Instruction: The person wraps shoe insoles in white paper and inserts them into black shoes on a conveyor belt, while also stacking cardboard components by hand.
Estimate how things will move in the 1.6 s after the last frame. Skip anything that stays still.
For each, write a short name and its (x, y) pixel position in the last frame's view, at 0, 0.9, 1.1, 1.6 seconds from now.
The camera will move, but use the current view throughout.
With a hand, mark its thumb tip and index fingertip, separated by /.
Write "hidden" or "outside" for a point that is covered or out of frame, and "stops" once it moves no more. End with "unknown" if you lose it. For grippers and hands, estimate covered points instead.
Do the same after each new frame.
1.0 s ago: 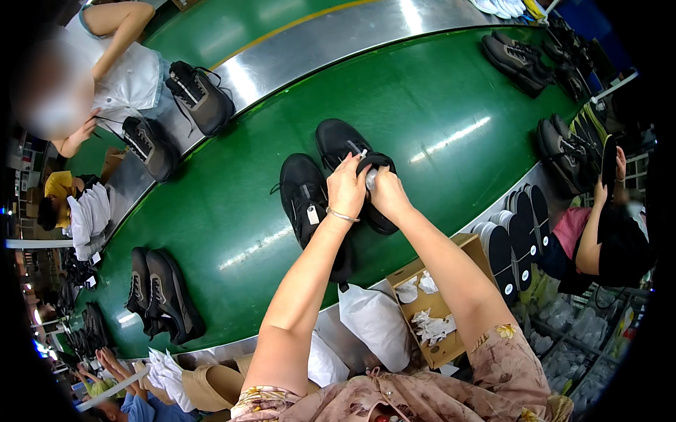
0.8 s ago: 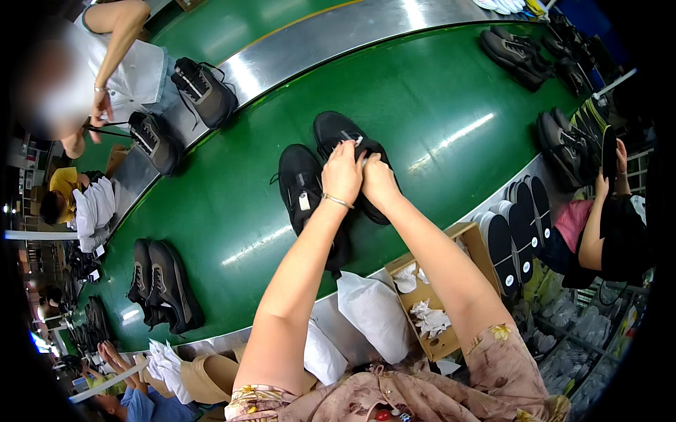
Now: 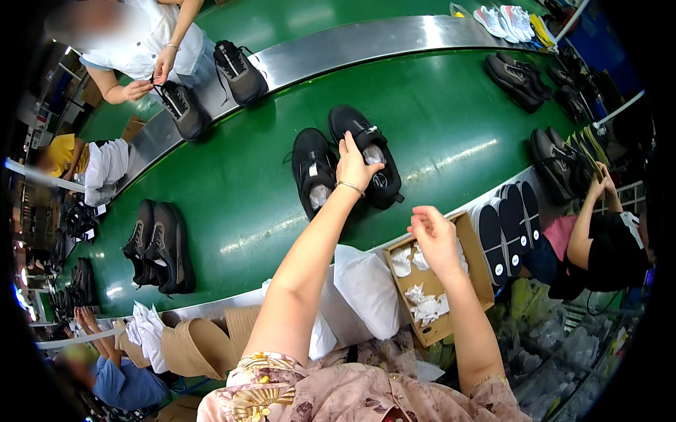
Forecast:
stack of white paper sheets: (319, 332) (319, 332) (319, 332) (323, 308)
stack of brown cardboard pieces: (243, 329) (243, 329) (243, 329) (265, 335)
left hand: (376, 162)/(353, 131) (295, 212)/(267, 191) (269, 287)/(252, 263) (250, 324)/(220, 305)
right hand: (415, 221)/(415, 212) (389, 341)/(389, 334) (362, 355)/(366, 346) (330, 334)/(335, 323)

